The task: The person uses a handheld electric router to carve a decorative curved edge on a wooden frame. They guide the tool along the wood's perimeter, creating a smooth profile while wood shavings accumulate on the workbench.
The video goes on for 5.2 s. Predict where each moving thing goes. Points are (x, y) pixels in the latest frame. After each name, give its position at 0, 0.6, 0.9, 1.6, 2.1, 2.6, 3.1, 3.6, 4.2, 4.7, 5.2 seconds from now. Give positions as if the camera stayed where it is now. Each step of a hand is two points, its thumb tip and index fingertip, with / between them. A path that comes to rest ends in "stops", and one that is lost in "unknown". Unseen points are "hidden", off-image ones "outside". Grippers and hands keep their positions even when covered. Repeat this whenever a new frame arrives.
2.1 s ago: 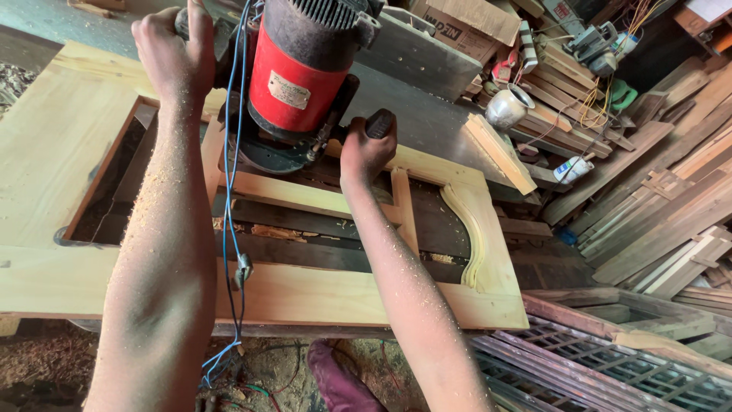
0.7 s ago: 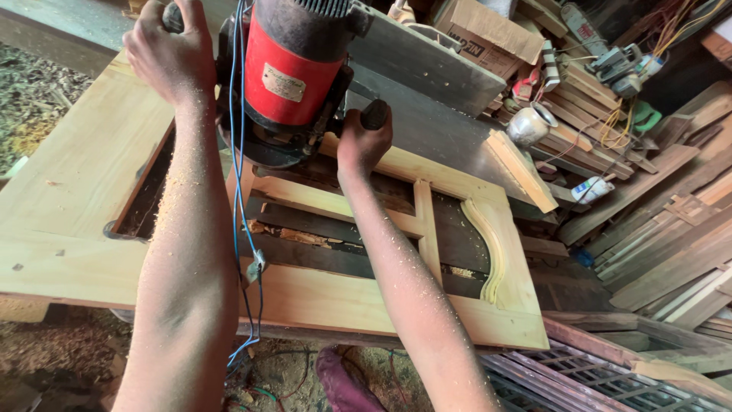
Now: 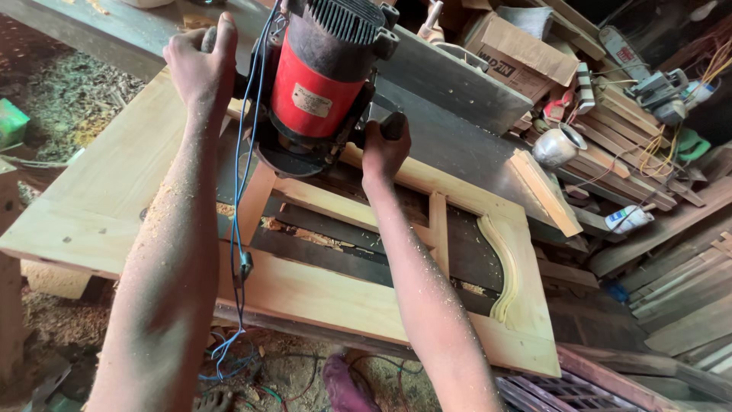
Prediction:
red and black electric router: (320, 82) (323, 86) (322, 84) (321, 93) (317, 105) (313, 112) (313, 122) (313, 123) (317, 119) (298, 118) (297, 115)
left hand: (227, 20)/(223, 52) (230, 26)/(228, 57) (227, 21)/(224, 39) (224, 35)/(221, 64) (217, 46)/(210, 83) (205, 60)/(203, 94) (201, 67)/(198, 108) (204, 66)/(192, 109) (205, 66)/(194, 103) (201, 141)/(165, 157) (203, 152)/(171, 177)
right hand: (374, 123)/(382, 132) (375, 127)/(382, 133) (377, 125)/(384, 133) (375, 134)/(382, 140) (371, 141)/(380, 145) (371, 144)/(377, 147) (371, 149)/(377, 153) (371, 156)/(378, 161) (371, 146)/(379, 152) (341, 113)/(344, 114) (336, 103)/(333, 99)

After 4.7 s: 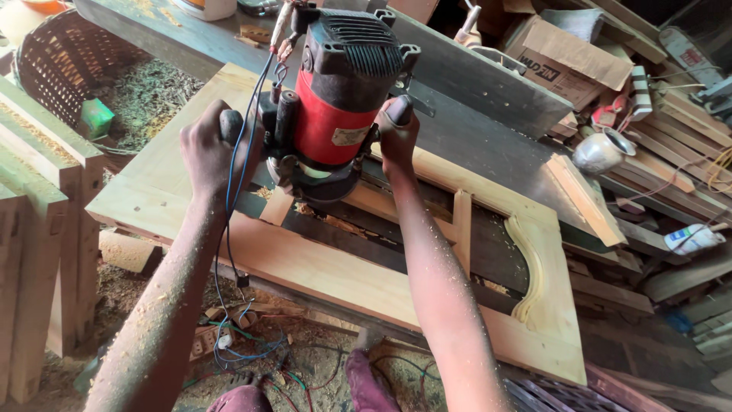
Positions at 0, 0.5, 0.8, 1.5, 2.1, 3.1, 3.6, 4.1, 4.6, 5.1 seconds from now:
red and black electric router: (339, 109) (338, 106) (345, 111) (347, 111) (335, 107) (338, 111) (349, 116) (353, 120) (375, 126) (385, 130)
left hand: (257, 120)/(229, 132) (258, 128)/(232, 146) (267, 145)/(245, 151) (263, 134)/(239, 151) (251, 126)/(222, 144) (257, 139)/(233, 147) (269, 143)/(244, 150) (273, 149)/(248, 152) (297, 156)/(271, 160) (313, 161)/(286, 167)
right hand: (379, 109)/(381, 110) (375, 100)/(373, 96) (386, 106)/(382, 97) (383, 109)/(386, 102) (374, 112)/(377, 109) (377, 112)/(378, 106) (386, 116)/(388, 110) (387, 115)/(386, 109) (407, 123)/(405, 118) (415, 126)/(413, 120)

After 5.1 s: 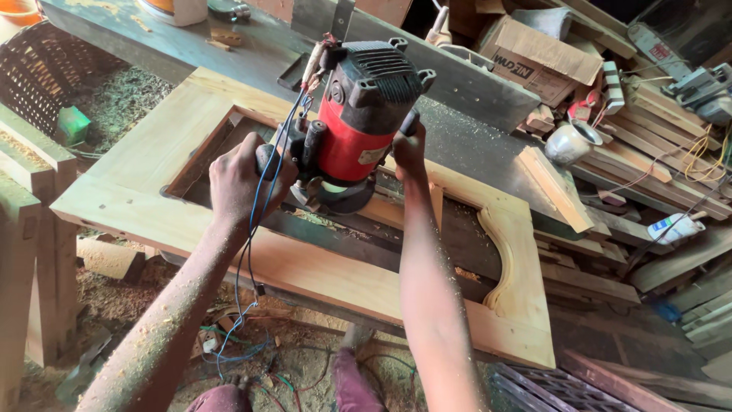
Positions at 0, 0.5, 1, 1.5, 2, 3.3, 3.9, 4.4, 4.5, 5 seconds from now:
red and black electric router: (358, 128) (342, 125) (325, 118) (320, 119) (331, 121) (382, 144) (404, 156) (425, 166) (429, 167) (440, 171)
left hand: (288, 157)/(262, 163) (266, 142)/(241, 159) (247, 141)/(222, 148) (248, 149)/(221, 150) (257, 148)/(229, 149) (314, 173)/(286, 168) (340, 183)/(314, 177) (365, 193)/(339, 185) (370, 194)/(343, 188) (384, 195)/(358, 188)
right hand: (389, 126)/(387, 120) (374, 123)/(375, 118) (362, 119)/(363, 116) (358, 119)/(359, 116) (368, 121)/(370, 118) (409, 145)/(412, 140) (428, 152)/(430, 150) (448, 159)/(447, 153) (451, 160)/(451, 150) (463, 164)/(462, 155)

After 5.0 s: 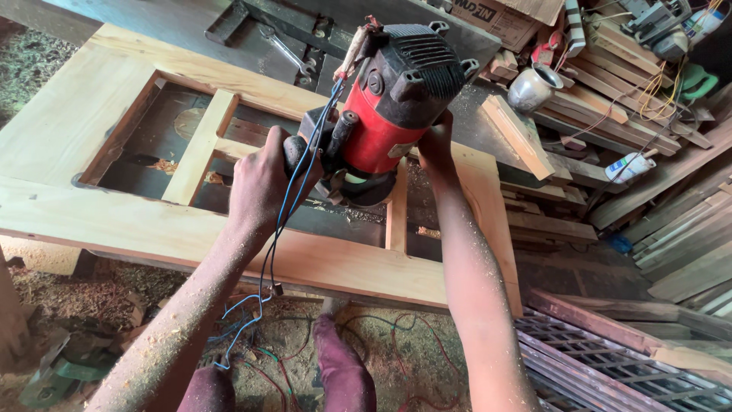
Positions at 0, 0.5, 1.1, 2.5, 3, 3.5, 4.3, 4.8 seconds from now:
red and black electric router: (385, 120) (394, 124) (410, 128) (433, 140) (437, 135) (440, 135) (441, 141) (433, 139)
left hand: (319, 157)/(286, 152) (328, 160)/(299, 153) (347, 166)/(317, 155) (375, 190)/(345, 168) (359, 152)/(336, 127) (367, 118)/(359, 103) (378, 107)/(364, 97) (362, 114)/(352, 93)
right hand: (412, 109)/(411, 98) (420, 111)/(418, 99) (437, 113)/(439, 97) (464, 126)/(464, 108) (471, 150)/(473, 148) (478, 179)/(481, 188) (487, 197)/(499, 201) (482, 193)/(491, 197)

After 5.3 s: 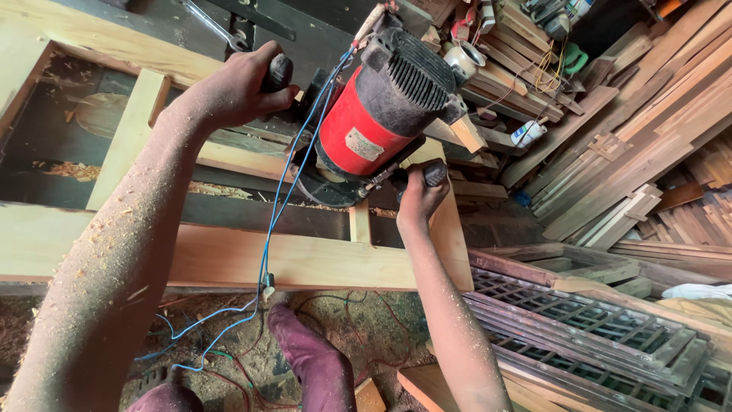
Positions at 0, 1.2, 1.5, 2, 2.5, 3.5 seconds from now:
red and black electric router: (371, 116) (333, 101) (325, 99) (312, 92) (289, 85) (255, 72)
left hand: (294, 97)/(274, 70) (241, 82)/(217, 57) (230, 78)/(210, 58) (214, 72)/(205, 43) (178, 55)/(186, 23) (114, 41)/(147, 7)
right hand: (415, 170)/(419, 171) (388, 155)/(389, 159) (381, 150)/(382, 155) (369, 143)/(373, 151) (354, 138)/(356, 144) (331, 125)/(336, 133)

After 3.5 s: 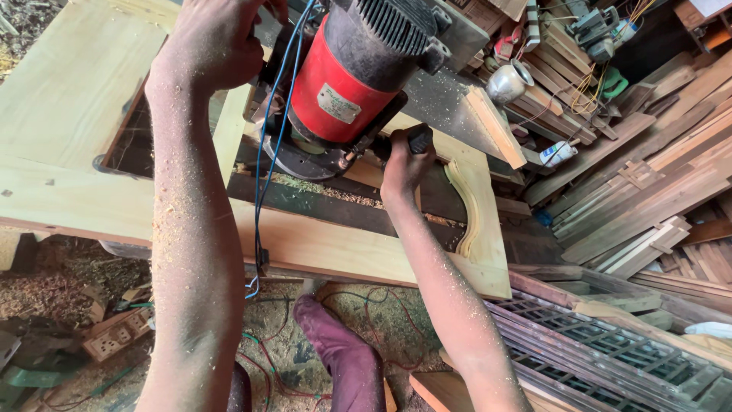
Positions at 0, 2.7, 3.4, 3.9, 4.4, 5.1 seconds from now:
red and black electric router: (345, 78) (307, 68) (345, 97) (390, 111) (418, 128) (433, 134)
right hand: (399, 132)/(403, 140) (370, 118)/(375, 123) (402, 136)/(403, 139) (432, 153)/(433, 157) (455, 168)/(455, 170) (465, 171)/(467, 169)

